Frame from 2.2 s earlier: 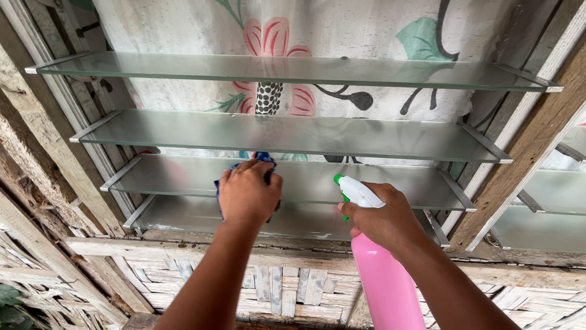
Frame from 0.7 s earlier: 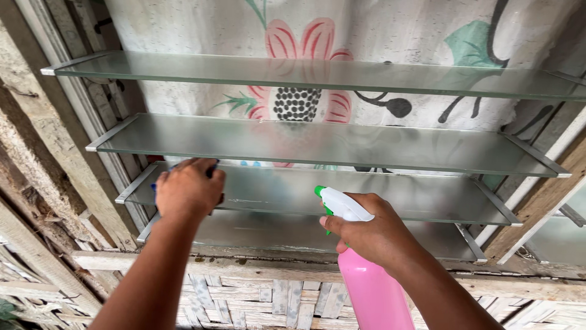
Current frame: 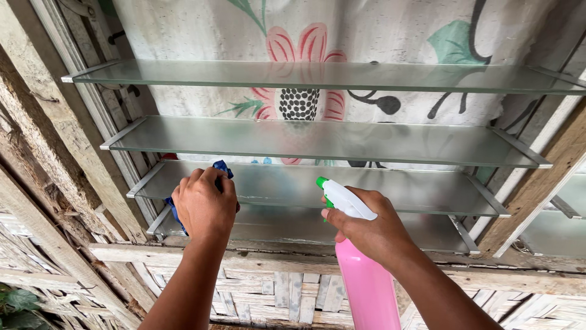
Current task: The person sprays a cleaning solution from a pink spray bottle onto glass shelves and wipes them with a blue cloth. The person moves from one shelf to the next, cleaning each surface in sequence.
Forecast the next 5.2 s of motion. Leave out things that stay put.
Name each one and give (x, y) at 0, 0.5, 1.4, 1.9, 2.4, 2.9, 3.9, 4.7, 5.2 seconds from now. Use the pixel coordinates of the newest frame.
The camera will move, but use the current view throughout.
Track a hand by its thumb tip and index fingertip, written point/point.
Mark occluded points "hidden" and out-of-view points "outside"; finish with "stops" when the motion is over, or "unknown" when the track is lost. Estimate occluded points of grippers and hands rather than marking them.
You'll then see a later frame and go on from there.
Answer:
pink spray bottle: (364, 266) (385, 286) (340, 282) (345, 277) (361, 287) (364, 290) (406, 295) (442, 300) (461, 305)
blue cloth: (203, 191) (191, 208) (177, 229) (182, 230) (183, 229) (224, 229) (237, 233) (269, 235) (296, 234)
left hand: (223, 179)/(222, 178) (185, 203)/(179, 204) (170, 224)/(168, 221) (193, 211)/(187, 210) (211, 210)/(201, 205) (250, 216)/(240, 210) (261, 216)/(255, 206) (293, 216)/(283, 209) (322, 222)/(312, 212)
right hand: (319, 211)/(326, 207) (319, 252)/(328, 249) (275, 253)/(286, 251) (293, 244)/(297, 239) (317, 256)/(319, 237) (320, 256)/(323, 237) (348, 261)/(356, 247) (389, 257)/(395, 248) (419, 259)/(422, 242)

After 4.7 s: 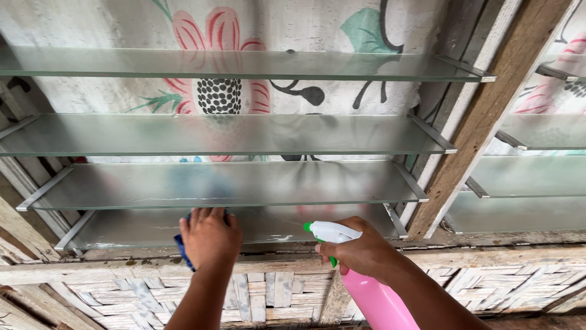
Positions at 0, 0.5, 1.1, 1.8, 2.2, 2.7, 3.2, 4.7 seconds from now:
pink spray bottle: (366, 286) (386, 288) (390, 290) (407, 292) (424, 300) (435, 307) (462, 308) (463, 303)
blue cloth: (201, 235) (230, 231) (288, 228) (269, 233) (292, 228) (326, 226) (341, 230) (337, 223)
left hand: (227, 214)/(218, 206) (257, 217)/(248, 208) (314, 222)/(308, 207) (291, 215)/(285, 208) (316, 215)/(312, 203) (352, 225)/(345, 209) (368, 221)/(358, 207) (371, 210)/(362, 209)
right hand: (317, 249)/(327, 239) (348, 247)/(354, 230) (347, 249)/(357, 230) (363, 246)/(379, 236) (377, 250)/(391, 237) (392, 257)/(401, 247) (421, 253)/(430, 247) (422, 246)/(432, 235)

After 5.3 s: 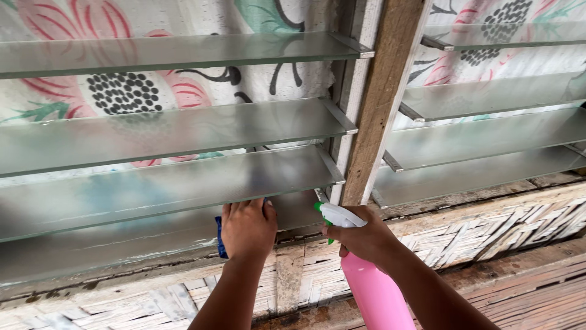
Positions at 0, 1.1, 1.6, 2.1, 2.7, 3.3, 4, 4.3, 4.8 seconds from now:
pink spray bottle: (369, 277) (353, 271) (354, 275) (357, 276) (349, 264) (308, 266) (299, 267) (303, 263) (333, 261)
blue cloth: (240, 225) (216, 229) (284, 219) (272, 219) (229, 227) (134, 201) (125, 203) (128, 202) (163, 193)
left hand: (266, 203)/(262, 196) (247, 210)/(243, 202) (310, 211)/(311, 197) (299, 210)/(297, 195) (246, 208)/(250, 202) (151, 183)/(155, 181) (137, 179)/(146, 183) (140, 180)/(149, 183) (181, 172)/(185, 180)
right hand: (322, 231)/(330, 221) (320, 229)/(331, 210) (320, 234)/(333, 214) (320, 238)/(326, 218) (293, 210)/(301, 211) (233, 219)/(234, 206) (225, 219)/(222, 203) (244, 212)/(251, 208) (270, 209)/(275, 200)

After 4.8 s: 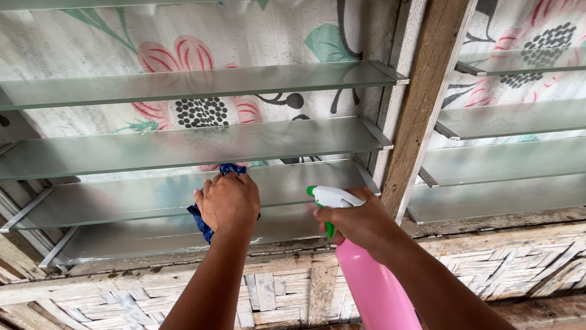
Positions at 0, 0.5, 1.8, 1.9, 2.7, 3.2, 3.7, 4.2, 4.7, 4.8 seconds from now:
pink spray bottle: (369, 266) (402, 264) (418, 259) (413, 255) (384, 263) (346, 262) (310, 264) (288, 260) (268, 260) (263, 255)
blue cloth: (223, 195) (300, 187) (320, 185) (307, 185) (247, 196) (227, 198) (169, 208) (149, 208) (115, 211) (100, 214)
left hand: (238, 178)/(239, 186) (324, 182)/(320, 177) (345, 180)/(341, 176) (330, 178)/(327, 175) (264, 185)/(265, 175) (245, 188)/(244, 179) (182, 195)/(183, 188) (158, 197)/(157, 189) (121, 198)/(127, 192) (110, 199)/(114, 192)
right hand: (314, 214)/(318, 207) (362, 201)/(373, 191) (375, 196)/(376, 191) (370, 196)/(370, 193) (343, 206)/(363, 197) (291, 213)/(297, 214) (249, 222)/(267, 219) (232, 221)/(228, 214) (205, 227)/(217, 228) (203, 217)/(207, 218)

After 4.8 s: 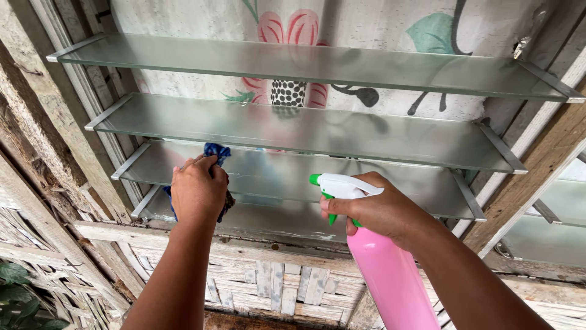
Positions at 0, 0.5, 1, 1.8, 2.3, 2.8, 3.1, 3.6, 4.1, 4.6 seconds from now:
pink spray bottle: (382, 259) (322, 247) (329, 246) (331, 248) (382, 264) (372, 262) (374, 260) (387, 258) (405, 260) (427, 268)
blue cloth: (201, 179) (182, 176) (173, 172) (221, 177) (192, 184) (231, 186) (239, 183) (244, 171) (247, 173) (273, 175)
left hand: (213, 166)/(214, 159) (194, 164)/(192, 157) (188, 161)/(187, 152) (245, 166)/(242, 154) (217, 163)/(196, 159) (280, 185)/(244, 164) (267, 222)/(249, 157) (254, 198)/(260, 169) (276, 160)/(271, 154) (301, 160)/(293, 158)
right hand: (322, 204)/(318, 205) (266, 198)/(274, 201) (279, 201)/(285, 195) (281, 204)/(282, 199) (326, 210)/(340, 200) (322, 210)/(333, 198) (324, 211)/(330, 199) (335, 204)/(340, 196) (353, 204)/(362, 191) (378, 208)/(390, 197)

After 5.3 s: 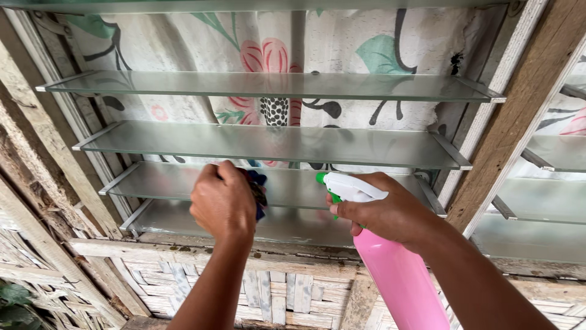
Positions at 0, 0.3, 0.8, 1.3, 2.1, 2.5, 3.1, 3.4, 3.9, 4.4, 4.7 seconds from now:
pink spray bottle: (389, 259) (384, 246) (396, 240) (389, 237) (412, 248) (439, 237) (461, 245) (479, 250) (494, 250) (477, 249) (446, 245)
blue cloth: (247, 191) (218, 149) (223, 144) (225, 146) (243, 147) (309, 149) (286, 155) (320, 149) (390, 151) (278, 149) (305, 150)
left hand: (223, 168)/(233, 181) (197, 132)/(198, 132) (236, 120)/(237, 119) (238, 124)/(239, 123) (269, 129)/(264, 130) (343, 137)/(333, 139) (317, 143)/(302, 145) (351, 137)/(340, 135) (431, 147)/(417, 149) (312, 136)/(301, 138) (336, 146)/(324, 140)
right hand: (328, 207)/(326, 195) (316, 189)/(316, 179) (323, 178)/(331, 167) (324, 174)/(336, 179) (353, 179)/(363, 190) (399, 162)/(403, 165) (413, 179)/(431, 175) (422, 183)/(434, 181) (452, 179)/(460, 166) (433, 178)/(445, 167) (403, 177)/(411, 170)

